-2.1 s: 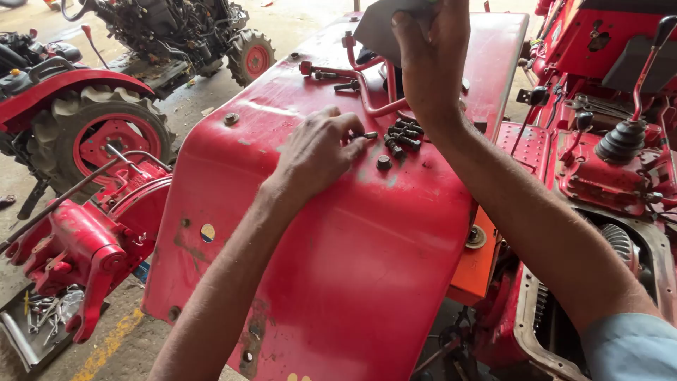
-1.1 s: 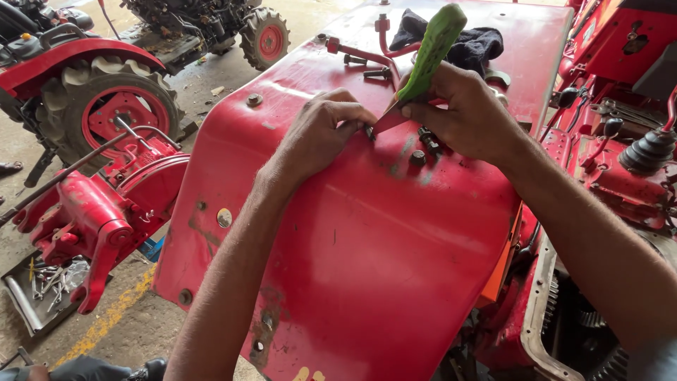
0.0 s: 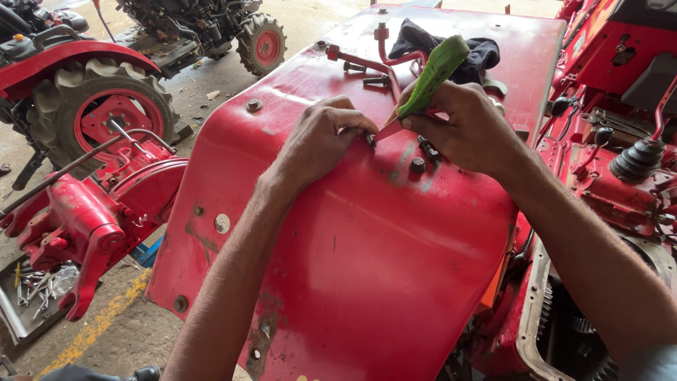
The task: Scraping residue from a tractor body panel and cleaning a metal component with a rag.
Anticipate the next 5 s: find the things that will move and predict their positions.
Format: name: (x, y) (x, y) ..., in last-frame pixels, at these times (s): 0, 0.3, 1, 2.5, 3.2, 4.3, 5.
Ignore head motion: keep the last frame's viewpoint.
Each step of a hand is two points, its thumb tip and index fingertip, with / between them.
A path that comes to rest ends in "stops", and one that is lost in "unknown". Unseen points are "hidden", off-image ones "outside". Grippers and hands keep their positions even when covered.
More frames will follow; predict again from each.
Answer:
green-handled scraper: (418, 97) (419, 98) (422, 100) (477, 51) (490, 47) (493, 45) (493, 42)
small dark bolt: (370, 138) (370, 137) (368, 136) (358, 119) (382, 77) stops
left hand: (360, 131)/(374, 128) (361, 130)/(375, 128) (360, 130)/(372, 127) (351, 116)/(364, 113) (361, 74)/(362, 60) (317, 145)/(329, 147) (302, 127)/(325, 110)
right hand: (406, 122)/(401, 108) (407, 123)/(403, 108) (406, 125)/(402, 110) (453, 81)/(462, 62) (464, 70)/(475, 61) (466, 66)/(478, 51) (465, 66)/(477, 51)

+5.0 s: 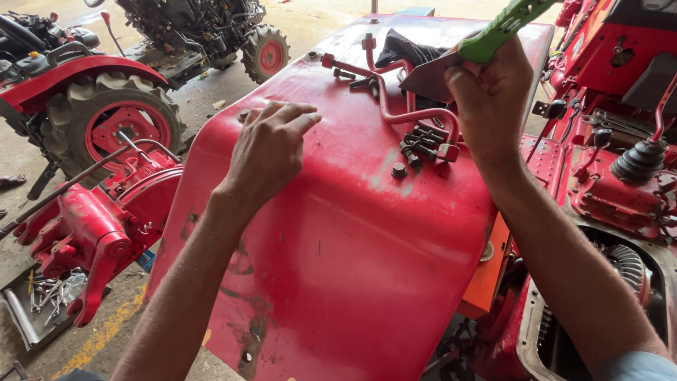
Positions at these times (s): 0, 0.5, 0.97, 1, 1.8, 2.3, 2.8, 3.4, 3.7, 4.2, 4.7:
green-handled scraper: (479, 47) (494, 44) (502, 40) (503, 38) (502, 45) hidden hidden (444, 67) (445, 62) (409, 72) (402, 81)
small dark bolt: hidden hidden (400, 147) (400, 146) (383, 107) hidden hidden (344, 60) (358, 91) (359, 113) (356, 113)
left hand: (294, 134)/(317, 117) (377, 142)/(395, 136) (411, 160)/(404, 138) (410, 159)/(404, 137) (381, 118)/(376, 109) unknown
right hand: (453, 71)/(464, 56) (469, 67)/(479, 56) (478, 61)/(489, 38) (479, 61)/(489, 38) (470, 70)/(493, 58) (435, 170)/(455, 162) (402, 167)/(419, 165) (422, 76)/(440, 50) (420, 78)/(436, 56) (391, 100)/(393, 82) (385, 107)/(386, 91)

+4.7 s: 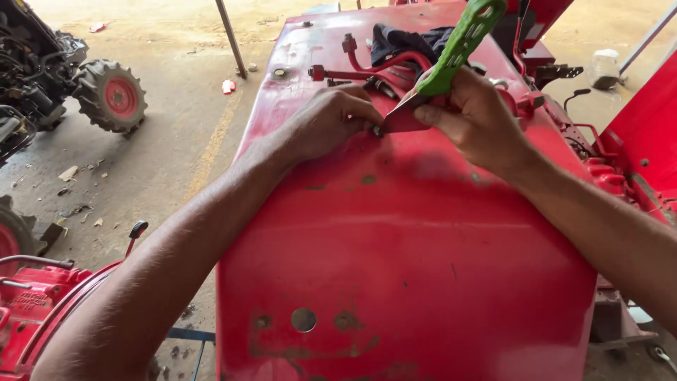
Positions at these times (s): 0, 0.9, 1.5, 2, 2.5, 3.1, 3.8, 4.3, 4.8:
green-handled scraper: (436, 83) (440, 76) (428, 88) (428, 96) (423, 105) (430, 98) (422, 104) (432, 90) (437, 91)
right hand: (420, 114)/(420, 98) (422, 112)/(420, 96) (414, 120)/(412, 102) (413, 122)/(409, 108) (407, 126)/(409, 118) (415, 118)/(409, 105) (411, 126)/(407, 112) (416, 114)/(414, 101) (418, 118)/(415, 105)

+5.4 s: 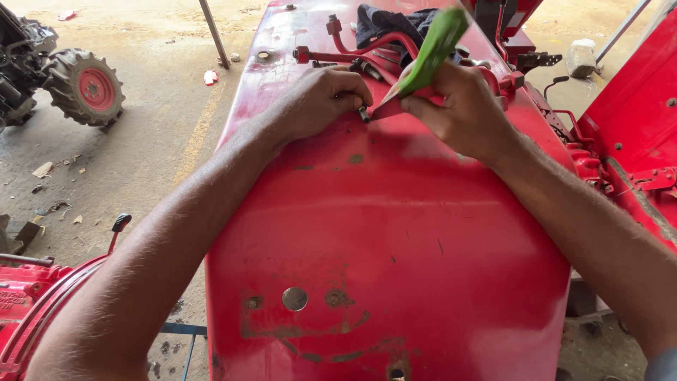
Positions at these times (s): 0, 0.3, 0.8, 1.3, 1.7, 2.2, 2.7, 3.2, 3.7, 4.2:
green-handled scraper: (419, 76) (421, 63) (418, 57) (440, 36) (411, 53) (392, 69) (406, 62) (393, 78) (408, 67) (390, 80)
small dark bolt: (363, 113) (360, 102) (354, 94) (365, 74) (368, 74) (370, 83) (373, 79) (373, 76) (373, 74) hidden
left hand: (361, 104)/(366, 102) (355, 92)/(362, 92) (353, 96)/(365, 86) (359, 78)/(363, 80) (360, 79)/(367, 81) (364, 86)/(371, 87) (367, 83)/(375, 70) (363, 84)/(368, 79) (364, 74)/(372, 62) (366, 87)/(369, 77)
right hand: (402, 108)/(397, 91) (412, 85)/(417, 43) (407, 73)/(419, 16) (436, 39)/(425, 14) (385, 66)/(391, 56) (386, 78)/(391, 65) (392, 79)/(389, 70) (393, 90)/(394, 70) (390, 81)/(398, 65) (391, 87)/(395, 68)

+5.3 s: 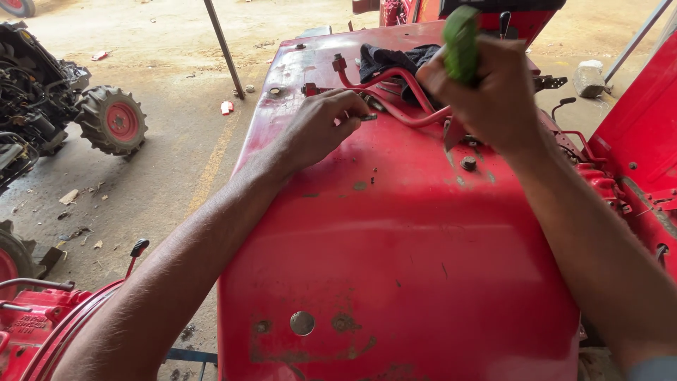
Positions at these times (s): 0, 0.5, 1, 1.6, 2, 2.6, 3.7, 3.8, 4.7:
green-handled scraper: (460, 66) (519, 65) (517, 73) (533, 75) (542, 68) (483, 70) (468, 77) (469, 74) (454, 84)
small dark bolt: (367, 117) (374, 101) hidden hidden hidden hidden hidden hidden hidden
small dark bolt: hidden hidden hidden hidden (463, 130) (406, 117) (405, 145) (403, 146) (398, 147)
left hand: (360, 120)/(364, 112) (351, 105)/(368, 93) (367, 117)/(391, 115) (468, 149)/(473, 133) (453, 139)/(452, 127) (412, 101)/(414, 88) (394, 144)/(401, 137) (394, 145)/(402, 139) (389, 147)/(394, 137)
right hand: (428, 79)/(434, 90) (521, 3)/(512, 36) (521, 19)/(509, 34) (548, 3)/(530, 31) outside/(560, 43) (457, 39)/(459, 61) (441, 53)/(451, 68) (443, 52)/(452, 68) (414, 80)/(428, 96)

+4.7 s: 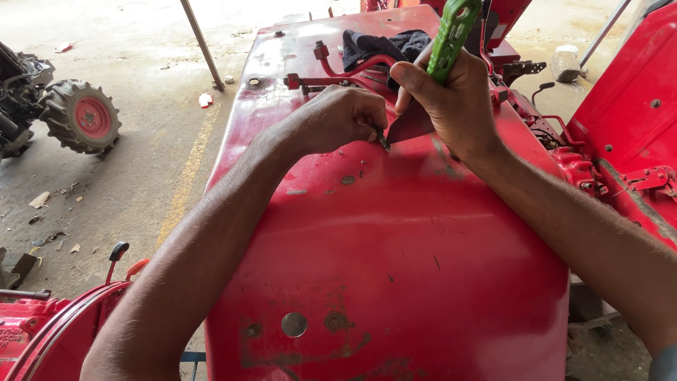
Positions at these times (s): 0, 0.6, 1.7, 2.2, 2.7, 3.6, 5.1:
green-handled scraper: (437, 72) (424, 85) (431, 83) (420, 96) (432, 84) (424, 74) (405, 82)
small dark bolt: (382, 140) (378, 137) (374, 135) (374, 137) (374, 136) (386, 77) hidden
left hand: (373, 140)/(378, 129) (369, 137)/(375, 128) (364, 132)/(375, 125) (363, 132)/(379, 126) (365, 135)/(378, 128) (376, 81)/(379, 85) (374, 86)/(374, 70)
right hand: (396, 69)/(411, 85) (385, 86)/(394, 100) (389, 83)/(396, 97) (378, 98)/(388, 108) (386, 89)/(396, 102) (394, 78)/(408, 63) (398, 91)/(410, 69)

